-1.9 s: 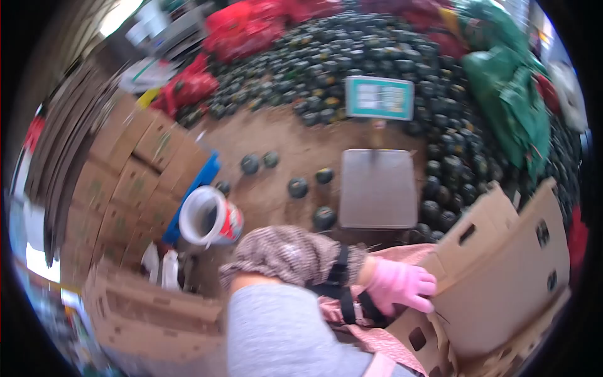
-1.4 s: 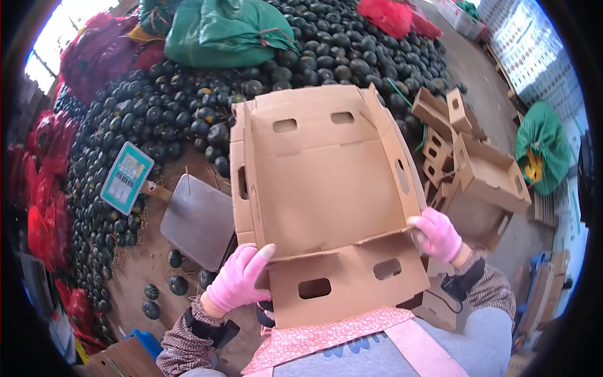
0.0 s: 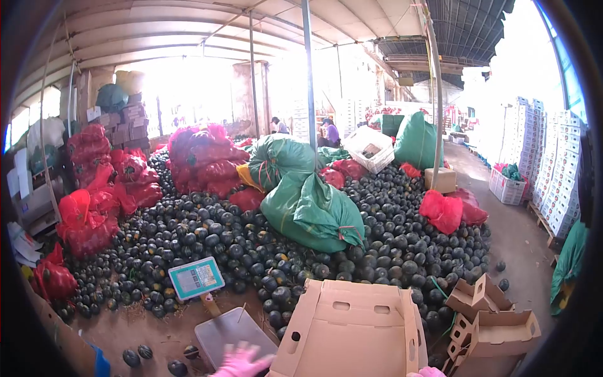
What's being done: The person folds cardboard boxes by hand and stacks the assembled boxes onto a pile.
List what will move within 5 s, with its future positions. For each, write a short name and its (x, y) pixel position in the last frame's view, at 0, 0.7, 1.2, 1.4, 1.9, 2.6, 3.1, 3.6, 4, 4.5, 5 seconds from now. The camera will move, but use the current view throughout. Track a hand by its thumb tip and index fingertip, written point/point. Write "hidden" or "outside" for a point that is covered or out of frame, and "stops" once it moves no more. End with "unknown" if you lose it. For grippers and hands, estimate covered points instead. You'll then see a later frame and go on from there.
brown cardboard tray box: (351, 344) (353, 346) (346, 367) (344, 368) outside outside outside outside outside (506, 299) (494, 308)
brown cardboard tray box: hidden hidden hidden hidden (377, 301) (377, 301) (377, 301) (377, 301) (377, 301) (364, 333) (354, 332)
left hand: outside/(272, 356) (290, 362)/(287, 359) outside outside (304, 321)/(309, 322) (301, 337)/(308, 333) (312, 334)/(310, 330) (318, 364)/(324, 344) (328, 333)/(328, 322) (310, 354)/(296, 327) (308, 354)/(294, 325)
right hand: outside/(410, 375) (402, 376)/(402, 376) outside (400, 339)/(411, 323) (399, 352)/(394, 344) (403, 356)/(405, 346) (409, 350)/(407, 343) (386, 369)/(387, 350) (392, 363)/(392, 360) (502, 320)/(507, 321) (438, 314)/(441, 312)

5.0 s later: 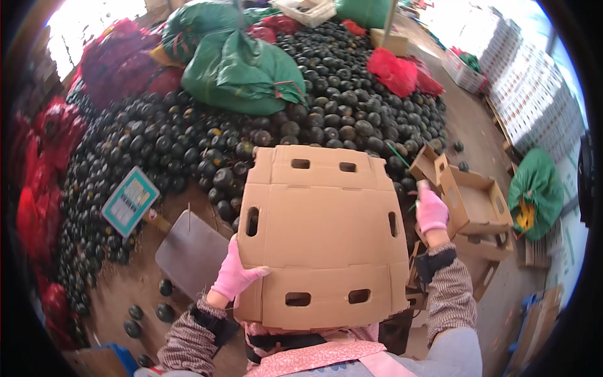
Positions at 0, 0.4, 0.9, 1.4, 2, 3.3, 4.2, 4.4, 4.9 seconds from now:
brown cardboard tray box: (322, 236) (307, 251) (308, 261) (313, 255) (321, 258) (317, 272) (329, 292) (321, 296) (316, 297)
left hand: (270, 270)/(241, 231) (257, 293)/(227, 264) (271, 317)/(274, 269) (244, 333)/(251, 322) (280, 312)/(285, 295) (276, 249)/(267, 209) (264, 245)/(271, 244) (252, 240)/(262, 240) (266, 253)/(253, 232)
right hand: (417, 198)/(420, 196) (376, 269)/(410, 246) (391, 304)/(379, 284) (397, 318)/(392, 307) (389, 317)/(401, 280) (372, 222)/(385, 205) (394, 246)/(387, 231) (397, 248)/(389, 232) (385, 247)/(400, 224)

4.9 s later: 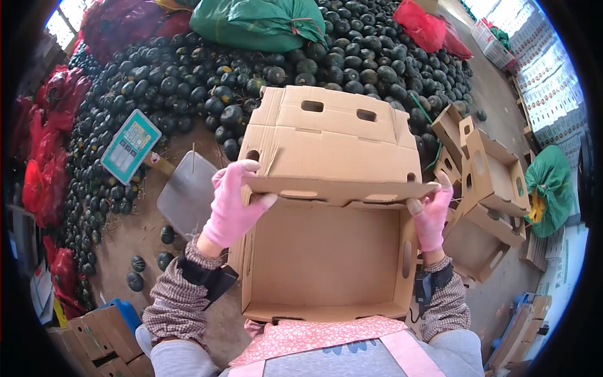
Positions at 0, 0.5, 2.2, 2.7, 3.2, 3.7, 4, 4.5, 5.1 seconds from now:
brown cardboard tray box: (327, 254) (333, 270) hidden hidden (530, 166) (516, 169) stops
brown cardboard tray box: (330, 141) (330, 141) (330, 141) (330, 141) (330, 141) (332, 175) (333, 169) (334, 165) (329, 173)
left hand: (271, 196)/(258, 169) (296, 234)/(313, 187) unknown
right hand: (409, 202)/(428, 178) (379, 236)/(380, 209) unknown

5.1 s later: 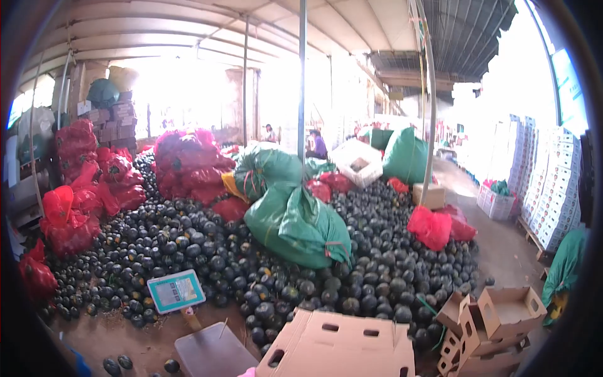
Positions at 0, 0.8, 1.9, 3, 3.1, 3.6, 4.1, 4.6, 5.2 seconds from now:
brown cardboard tray box: (339, 363) outside outside outside outside outside outside outside outside
left hand: outside/(265, 370) outside outside/(181, 366) outside outside outside (287, 367)/(295, 349) (299, 362)/(301, 355) (268, 351)/(270, 331)
right hand: outside/(413, 376) outside outside outside outside (375, 342)/(376, 340) (440, 325)/(434, 324) (399, 370)/(396, 375) outside

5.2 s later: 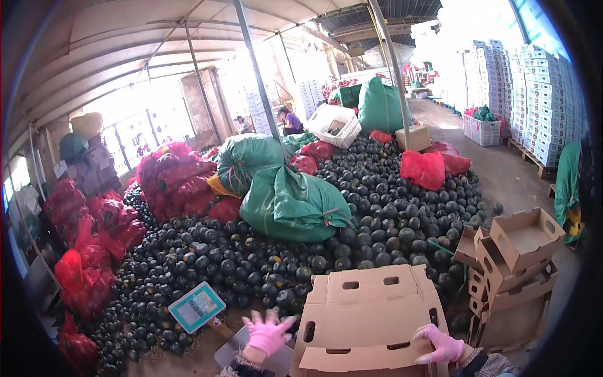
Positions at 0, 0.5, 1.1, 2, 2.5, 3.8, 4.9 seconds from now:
brown cardboard tray box: (367, 368) outside outside (522, 334) stops
brown cardboard tray box: (369, 309) (369, 309) (369, 309) (369, 309) (375, 340) (380, 341) (370, 349)
left hand: (292, 339)/(288, 318) (330, 372)/(332, 355) (340, 349)/(339, 332) outside/(338, 370) (318, 372)/(290, 348) outside/(341, 361) outside
right hand: (416, 364)/(412, 339) (409, 353)/(407, 341) (428, 346)/(427, 342) (473, 330)/(479, 320) (430, 336)/(451, 311) (438, 349)/(458, 321) outside/(433, 376)

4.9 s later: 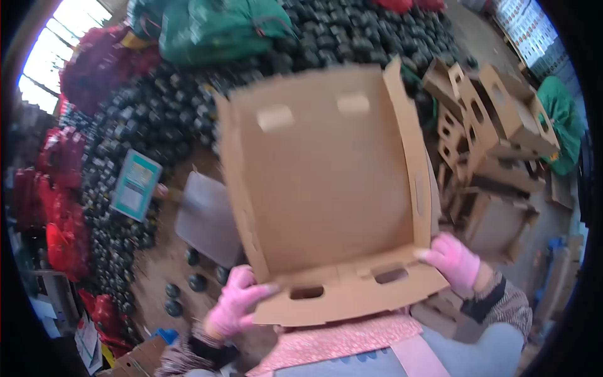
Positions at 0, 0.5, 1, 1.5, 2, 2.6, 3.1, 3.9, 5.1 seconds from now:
brown cardboard tray box: (330, 188) (326, 193) (344, 234) (342, 200) (350, 228) (349, 226) (336, 230) (371, 257) (557, 104)
left hand: (277, 319)/(277, 287) (298, 280)/(307, 260) (298, 317)/(313, 302) (249, 182)/(251, 164) (247, 189)/(256, 168) (224, 189)/(212, 172) (245, 210)/(239, 187) (294, 223)/(292, 202) (299, 239)/(292, 212)
right hand: (427, 277)/(419, 256) (376, 270)/(365, 245) (411, 163)/(423, 141) (412, 189)/(401, 173) (420, 200)/(406, 186) (417, 206)/(403, 195) (412, 212)/(397, 191) (379, 204)/(374, 192) (547, 116)/(551, 122)

